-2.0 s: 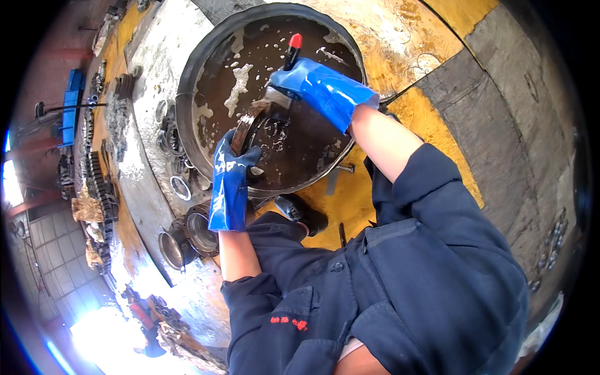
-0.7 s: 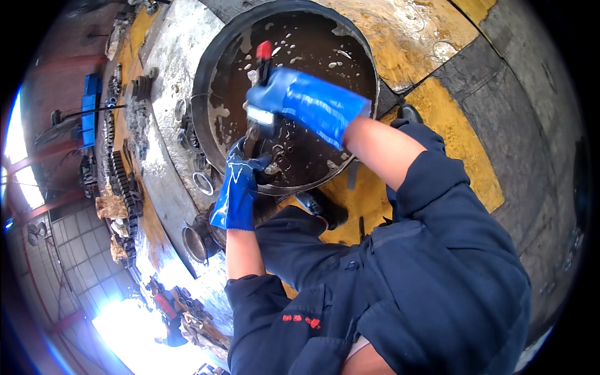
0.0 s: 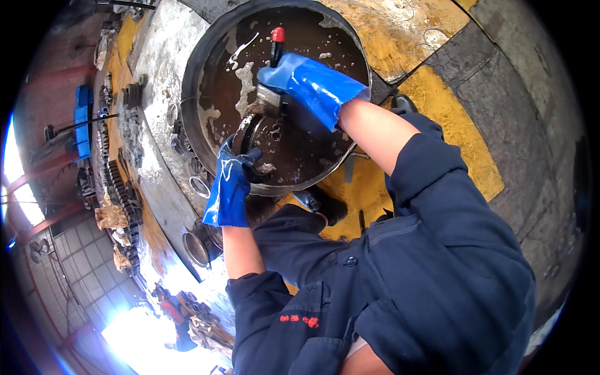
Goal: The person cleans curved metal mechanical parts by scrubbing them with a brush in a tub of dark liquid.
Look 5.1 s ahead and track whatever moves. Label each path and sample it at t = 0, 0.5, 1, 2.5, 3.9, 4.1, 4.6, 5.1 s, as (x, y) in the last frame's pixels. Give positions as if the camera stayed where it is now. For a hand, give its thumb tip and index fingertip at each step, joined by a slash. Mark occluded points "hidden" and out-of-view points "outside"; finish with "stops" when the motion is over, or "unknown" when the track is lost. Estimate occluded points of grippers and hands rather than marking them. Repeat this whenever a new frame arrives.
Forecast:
black brush with red tip: (273, 73) (271, 71) (282, 73) (237, 125) (288, 74) (274, 89) (269, 133) (282, 136)
dark metal flange ring: (259, 142) (261, 143) (263, 141) (249, 156) (261, 137) (259, 139) (265, 141) (263, 145)
left hand: (259, 149)/(251, 131) (245, 147)/(240, 140) (248, 141)/(244, 132) (268, 159)/(256, 140) (252, 150)/(247, 143) (245, 149)/(241, 142) (226, 140)/(239, 132) (219, 148)/(234, 135)
right hand: (264, 75)/(274, 81) (258, 76)/(265, 85) (268, 76)/(270, 89) (227, 131)/(239, 130) (279, 75)/(283, 76) (269, 92)/(277, 90) (262, 131)/(258, 123) (274, 149)/(283, 143)

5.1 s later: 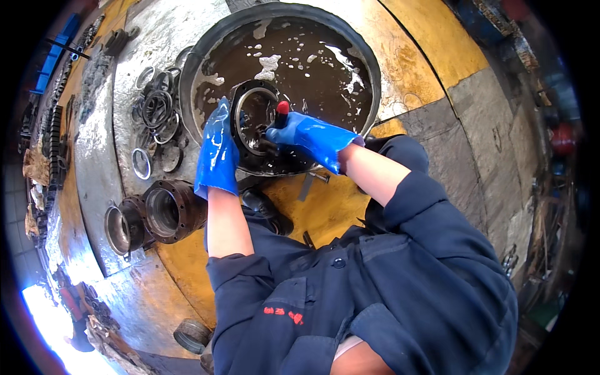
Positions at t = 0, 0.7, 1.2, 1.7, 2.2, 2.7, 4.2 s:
black brush with red tip: (278, 126) (305, 78) (264, 96) (296, 88) (268, 124) (265, 123) (306, 83)
left hand: (221, 106)/(233, 105) (219, 103)/(241, 102) (209, 106)/(233, 104) (207, 111)/(231, 107) (212, 105)/(238, 102) (205, 112)/(220, 108) (242, 122)/(239, 124)
right hand: (268, 134)/(273, 134) (297, 75)/(298, 84) (254, 97)/(250, 102) (290, 82)/(295, 94) (270, 115)/(263, 108) (257, 132)/(259, 137) (300, 74)/(296, 76)

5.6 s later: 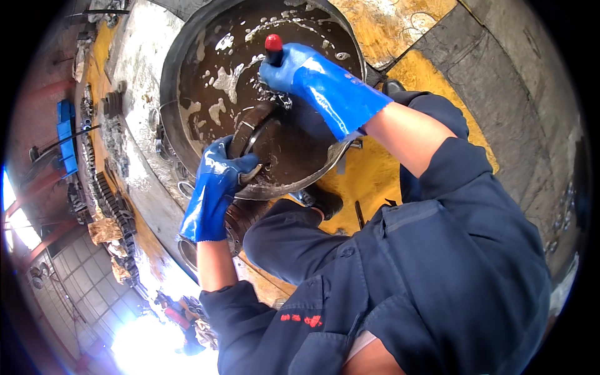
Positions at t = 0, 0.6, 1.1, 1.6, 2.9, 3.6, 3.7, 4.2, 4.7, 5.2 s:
black brush with red tip: (275, 67) (259, 79) (266, 100) (228, 170) (234, 88) (244, 139) (261, 163) (246, 145) (281, 143) (214, 133)
dark metal flange ring: (252, 143) (241, 133) (241, 149) (232, 139) (248, 141) (249, 139) (240, 142) (242, 139) (243, 137) (233, 149)
left hand: (255, 162)/(249, 143) (247, 158)/(239, 161) (225, 160)/(201, 131) (201, 162)/(221, 147) (201, 161)/(223, 144) (196, 153)/(212, 138) (196, 157)/(215, 138) (195, 154)/(217, 137) (197, 149)/(222, 133) (199, 166)/(211, 148)
right hand: (265, 68)/(270, 71) (255, 83)/(264, 85) (256, 109)/(265, 110) (223, 182)/(217, 180) (220, 102)/(225, 111) (231, 151)/(230, 153) (254, 172)/(250, 162) (237, 144)/(246, 153) (274, 144)/(271, 134) (207, 139)/(214, 143)

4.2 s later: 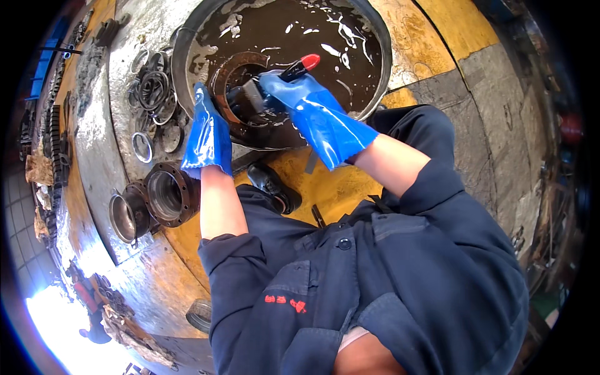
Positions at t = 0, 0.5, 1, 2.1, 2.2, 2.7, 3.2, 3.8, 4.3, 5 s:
black brush with red tip: (272, 84) (292, 105) (245, 60) (286, 101) (290, 103) (285, 62) (292, 36) (301, 51) (318, 33) (281, 53)
dark metal flange ring: (247, 92) (250, 89) (244, 90) (255, 89) (255, 88) (252, 91) (259, 88) (264, 94) (258, 88) (250, 98)
left hand: (195, 84)/(221, 80) (201, 78)/(230, 78) (205, 87)/(219, 82) (211, 93)/(223, 87) (213, 92)/(225, 87) (216, 90)/(226, 89) (231, 81)/(238, 83) (260, 51)/(267, 54) (248, 88)/(237, 73) (244, 113)/(225, 92)
right hand: (266, 78)/(264, 94) (288, 102)/(286, 94) (237, 61)/(236, 70) (273, 104)/(280, 117) (278, 105)/(282, 111) (275, 66)/(265, 62) (281, 32)/(278, 46) (296, 50)/(295, 58) (312, 28)/(307, 39) (272, 43)/(271, 52)

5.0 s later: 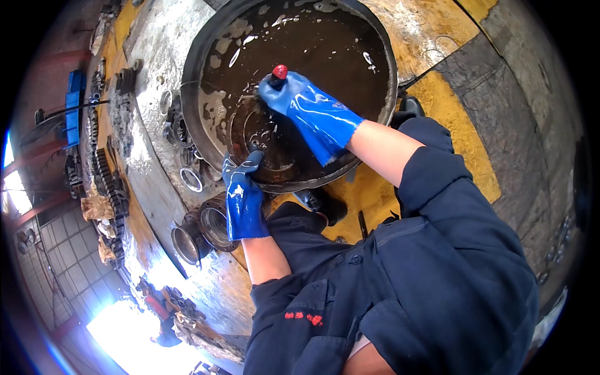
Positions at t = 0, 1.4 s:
left hand: (259, 158)/(238, 139) (272, 144)/(257, 128)

